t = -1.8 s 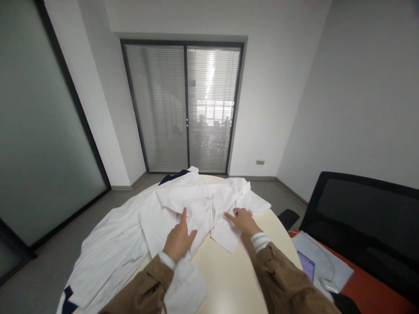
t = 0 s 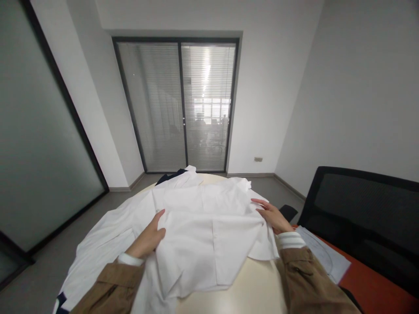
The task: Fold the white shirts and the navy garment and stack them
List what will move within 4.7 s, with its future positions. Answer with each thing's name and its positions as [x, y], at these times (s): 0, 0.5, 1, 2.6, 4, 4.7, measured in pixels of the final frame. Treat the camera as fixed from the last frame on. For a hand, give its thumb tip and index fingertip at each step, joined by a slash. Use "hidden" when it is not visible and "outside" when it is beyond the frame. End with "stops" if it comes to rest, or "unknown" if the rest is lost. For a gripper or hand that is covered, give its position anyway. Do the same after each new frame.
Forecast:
white long-sleeved shirt: [211, 234] [212, 245] [210, 250] [208, 243] [201, 240] [200, 241]
left hand: [167, 232]/[164, 211] [172, 253]/[173, 229] [168, 221]/[159, 211] [177, 205]/[177, 197] [182, 223]/[187, 224] [181, 218]/[192, 208]
right hand: [255, 209]/[252, 199] [255, 229]/[250, 215] [194, 242]/[193, 221] [191, 248]/[190, 225] [189, 213]/[192, 210] [193, 213]/[193, 215]

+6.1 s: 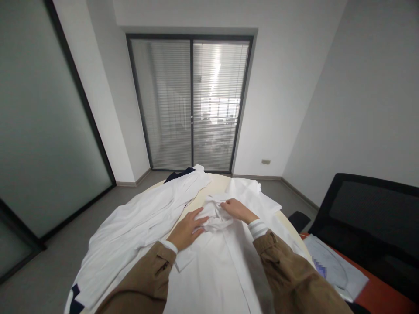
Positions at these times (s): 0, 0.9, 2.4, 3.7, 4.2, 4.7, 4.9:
left hand: [203, 230]/[209, 218] [183, 205]/[180, 197] [191, 219]/[191, 218] [174, 206]/[171, 205] [175, 210]/[174, 209] [174, 211]/[174, 206] [171, 209]/[173, 206]
right hand: [223, 203]/[225, 209] [216, 188]/[218, 179] [202, 210]/[206, 205] [209, 202]/[216, 191] [223, 217]/[219, 226] [248, 222]/[245, 220] [256, 230]/[244, 219]

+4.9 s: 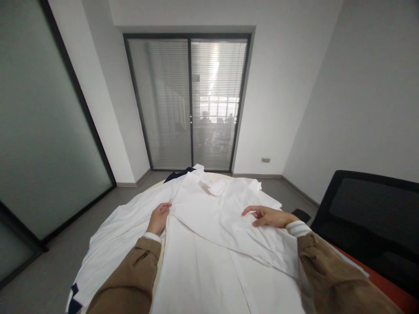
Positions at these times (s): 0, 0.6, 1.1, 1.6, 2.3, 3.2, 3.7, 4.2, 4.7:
white long-sleeved shirt: [212, 244] [212, 243] [209, 236] [206, 231] [216, 235] [217, 238] stops
right hand: [255, 228]/[243, 217] [251, 230]/[247, 223] [217, 194]/[223, 191] [209, 185]/[214, 174] unknown

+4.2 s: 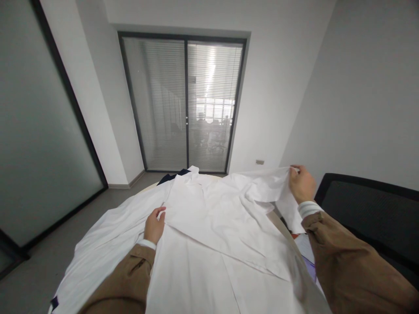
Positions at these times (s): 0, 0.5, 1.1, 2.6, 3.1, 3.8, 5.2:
white long-sleeved shirt: [212, 244] [214, 245] [213, 245] [224, 242] [215, 234] [214, 225] [214, 225]
left hand: [164, 213]/[165, 208] [165, 212]/[166, 208] [168, 211]/[167, 204] [213, 228]/[208, 236] [203, 241]/[202, 238] [201, 243]/[202, 237] [199, 252]/[200, 247]
right hand: [291, 169]/[292, 168] [234, 186]/[233, 179] [254, 203]/[251, 195] [266, 201]/[260, 198] [248, 187]/[248, 188] [238, 178]/[240, 181] unknown

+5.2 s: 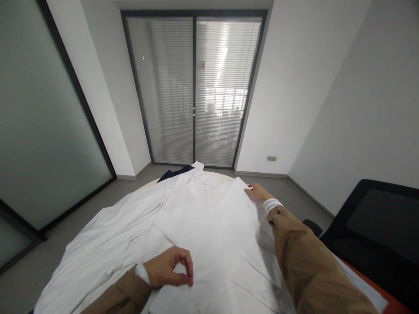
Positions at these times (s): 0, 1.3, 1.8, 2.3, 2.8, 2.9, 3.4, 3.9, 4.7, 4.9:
white long-sleeved shirt: [212, 246] [216, 270] [221, 284] [218, 275] [218, 270] [216, 270] [210, 265] [207, 262] [192, 245] [189, 245]
left hand: [189, 285]/[191, 277] [163, 222]/[163, 215] [169, 273]/[168, 270] [173, 272]/[169, 264] [164, 239]/[164, 234] [162, 235]/[163, 227] [157, 221]/[157, 217] [158, 218]/[158, 223] [158, 216]/[158, 217] [158, 216]/[158, 218]

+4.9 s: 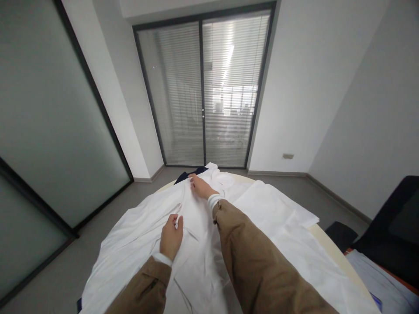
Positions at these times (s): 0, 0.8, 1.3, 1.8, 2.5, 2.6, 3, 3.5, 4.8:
white long-sleeved shirt: [213, 246] [234, 266] [254, 273] [256, 272] [251, 267] [251, 266] [252, 263] [236, 245] [230, 238]
left hand: [181, 217]/[181, 219] [189, 219]/[185, 216] [235, 220]/[232, 215] [242, 257]/[246, 245] outside/[261, 290] outside/[261, 295] outside/[261, 289] [242, 307]/[251, 270] [242, 302]/[240, 256]
right hand: [193, 186]/[190, 178] [225, 239]/[225, 221] [245, 219]/[233, 219] [241, 224]/[238, 219] [243, 228]/[243, 218] [243, 229]/[243, 220] [236, 214]/[235, 207] [218, 187]/[217, 183] [214, 183]/[214, 177]

